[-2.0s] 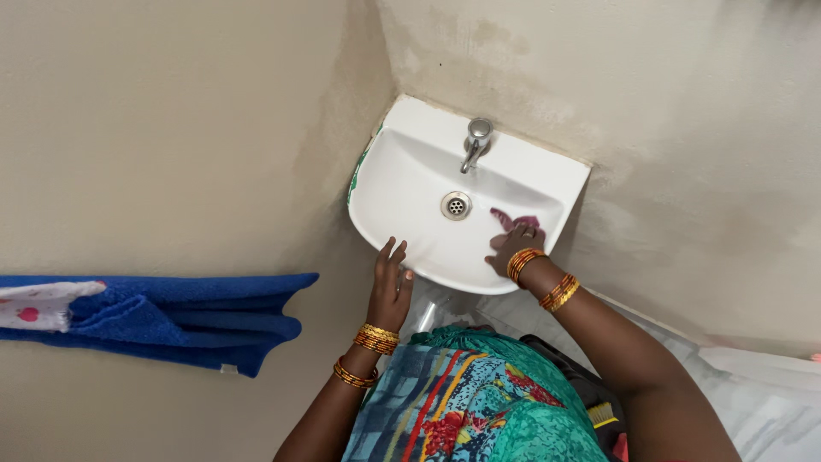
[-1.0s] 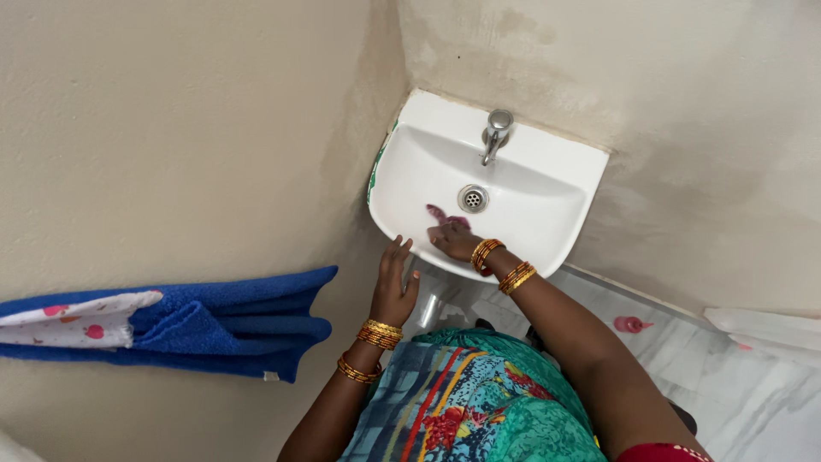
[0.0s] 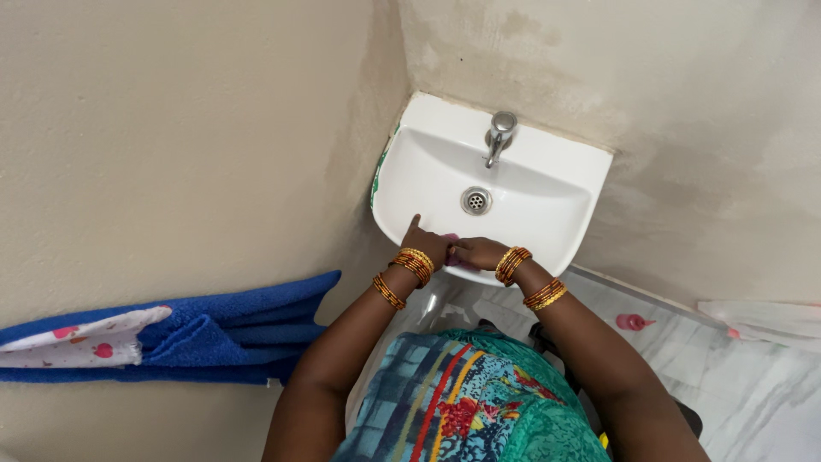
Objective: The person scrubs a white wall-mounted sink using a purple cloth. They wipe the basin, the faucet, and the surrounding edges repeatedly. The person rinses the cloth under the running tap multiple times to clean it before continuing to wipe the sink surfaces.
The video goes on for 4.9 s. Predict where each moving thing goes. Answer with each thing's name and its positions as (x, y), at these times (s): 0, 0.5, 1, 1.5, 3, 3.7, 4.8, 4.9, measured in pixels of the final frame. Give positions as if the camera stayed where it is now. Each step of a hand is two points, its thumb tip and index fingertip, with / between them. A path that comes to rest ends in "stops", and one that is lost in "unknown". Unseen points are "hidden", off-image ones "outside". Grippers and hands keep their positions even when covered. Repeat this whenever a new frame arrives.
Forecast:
purple cloth: (454, 249) (406, 215) (400, 185) (407, 154) (443, 176) (427, 207) (458, 267) (460, 267)
left hand: (452, 248)/(453, 243) (411, 225)/(396, 217) (398, 199)/(389, 173) (402, 173)/(400, 144) (438, 195)/(440, 178) (424, 235)/(429, 216) (457, 268)/(435, 261) (451, 268)/(436, 261)
right hand: (451, 250)/(450, 248) (418, 240)/(408, 227) (397, 221)/(394, 203) (396, 198)/(397, 167) (440, 215)/(441, 190) (429, 244)/(423, 226) (459, 257)/(462, 261) (460, 257)/(462, 261)

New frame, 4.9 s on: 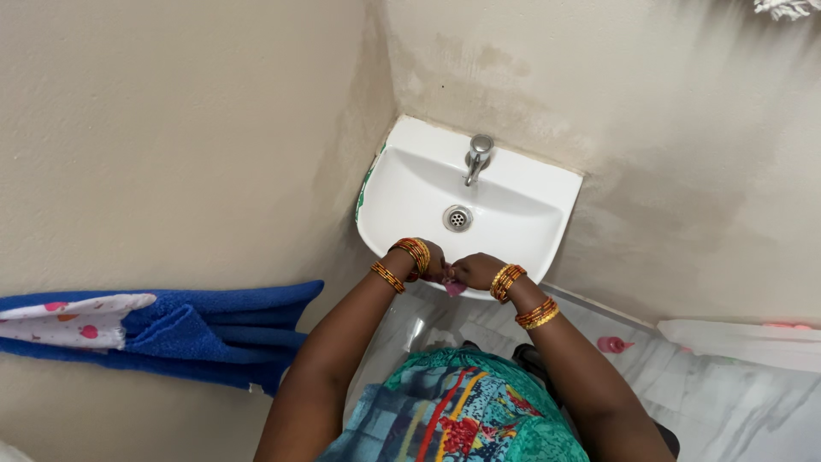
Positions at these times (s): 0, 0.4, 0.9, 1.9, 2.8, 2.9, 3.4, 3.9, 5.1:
purple cloth: (453, 281) (449, 236) (422, 170) (491, 197) (498, 225) (509, 231) (501, 214) (484, 199) (489, 237)
left hand: (443, 282)/(429, 275) (437, 228)/(439, 231) (421, 170)/(406, 164) (499, 210)/(482, 199) (508, 246)/(507, 240) (498, 254)/(497, 249) (476, 231)/(474, 230) (477, 225)/(475, 206) (485, 240)/(492, 227)
right hand: (453, 272)/(455, 275) (479, 260)/(473, 244) (480, 272)/(473, 258) (486, 288)/(485, 283) (511, 240)/(507, 225) (501, 248)/(491, 235) (473, 220)/(471, 216) (474, 218)/(470, 203) (498, 247)/(497, 244)

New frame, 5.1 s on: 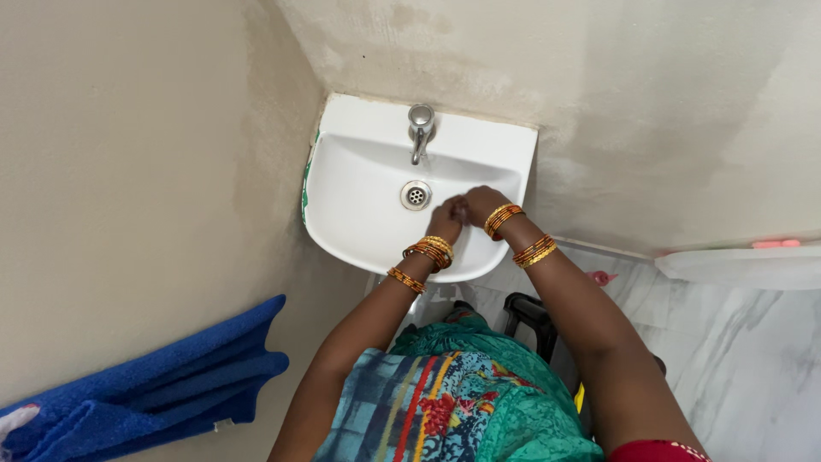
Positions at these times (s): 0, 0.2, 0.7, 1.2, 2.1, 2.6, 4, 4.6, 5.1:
purple cloth: (459, 209) (459, 184) (459, 194) (455, 220) (434, 213) (406, 207) (429, 253) (425, 254) (395, 268)
left hand: (455, 213)/(462, 197) (443, 210)/(447, 185) (457, 221)/(458, 210) (456, 240)/(450, 237) (419, 221)/(419, 214) (404, 236)/(414, 209) (425, 256)/(424, 254) (405, 272)/(415, 263) (371, 257)/(382, 249)
right hand: (468, 220)/(468, 217) (471, 206)/(449, 190) (468, 220)/(460, 216) (473, 248)/(461, 240) (440, 235)/(421, 213) (409, 235)/(401, 223) (432, 264)/(424, 255) (415, 275)/(416, 268) (393, 260)/(391, 257)

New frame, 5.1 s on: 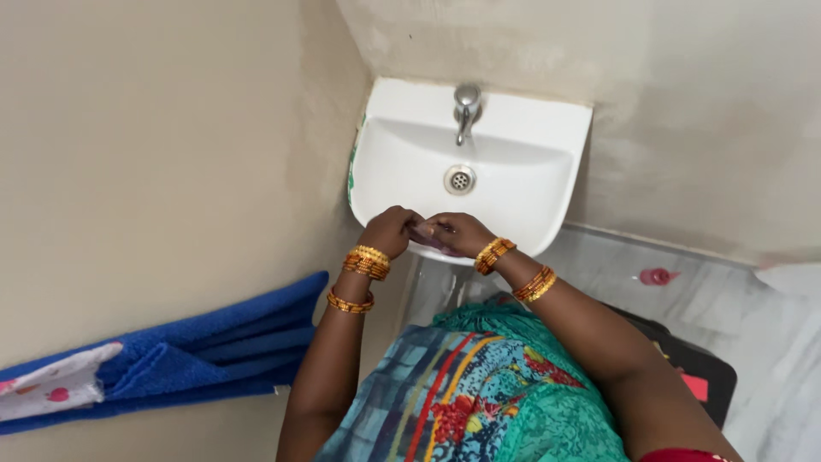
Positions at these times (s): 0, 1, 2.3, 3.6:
purple cloth: (431, 239) (520, 95) (563, 95) (603, 125)
left hand: (407, 227)/(418, 219) (488, 126)/(501, 94) (548, 127)/(551, 95) (587, 167)/(603, 133)
right hand: (429, 231)/(427, 229) (498, 125)/(500, 94) (533, 130)/(542, 91) (565, 172)/(574, 171)

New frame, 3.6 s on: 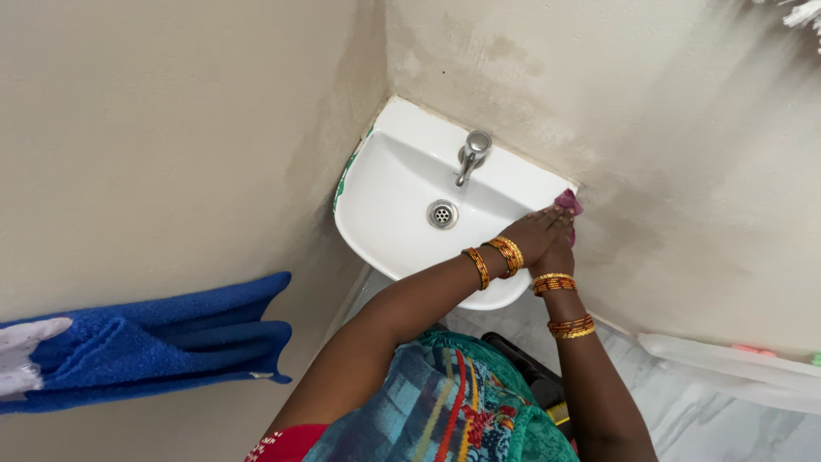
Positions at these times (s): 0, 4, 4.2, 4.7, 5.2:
purple cloth: (567, 208) hidden (493, 283) (479, 257) (463, 278)
left hand: (548, 241)/(566, 215) (483, 317)/(487, 302) (478, 306)/(482, 290) (460, 284)/(464, 254) (445, 307)/(443, 274)
right hand: (528, 240)/(535, 241) (457, 281)/(461, 254) (456, 280)/(458, 255) (448, 278)/(447, 256) (433, 310)/(431, 278)

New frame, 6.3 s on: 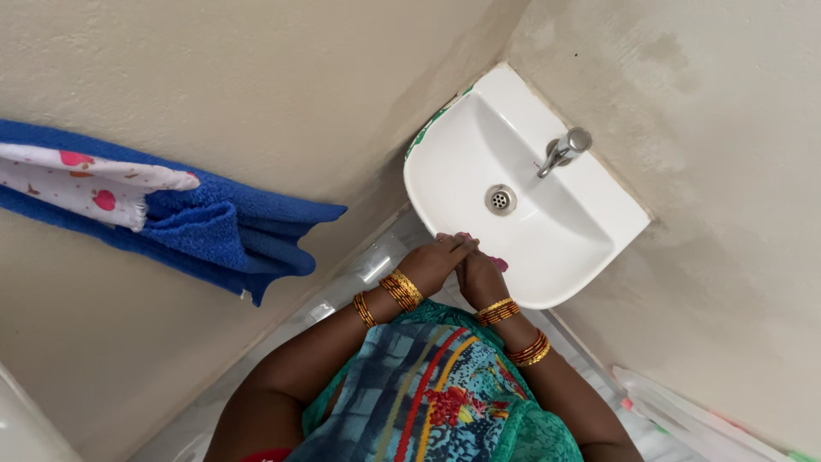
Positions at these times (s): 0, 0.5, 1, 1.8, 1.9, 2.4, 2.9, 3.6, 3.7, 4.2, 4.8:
purple cloth: (486, 258) (517, 188) (545, 124) (516, 88) (517, 84) (509, 80) (474, 111) (429, 150) (426, 155) (414, 187) (422, 227)
left hand: (449, 260)/(475, 239) (487, 163)/(507, 141) (506, 141)/(525, 114) (490, 109)/(497, 82) (487, 109)/(495, 80) (479, 110)/(486, 77) (451, 142)/(457, 108) (423, 189)/(420, 157) (420, 193)/(417, 161) (412, 226)/(412, 191) (415, 259)/(420, 227)
right hand: (455, 260)/(455, 248) (499, 163)/(504, 155) (492, 144)/(531, 110) (470, 122)/(489, 78) (470, 119)/(490, 77) (477, 110)/(489, 73) (445, 140)/(450, 107) (410, 183)/(411, 148) (406, 186)/(407, 152) (402, 216)/(397, 186) (416, 257)/(408, 232)

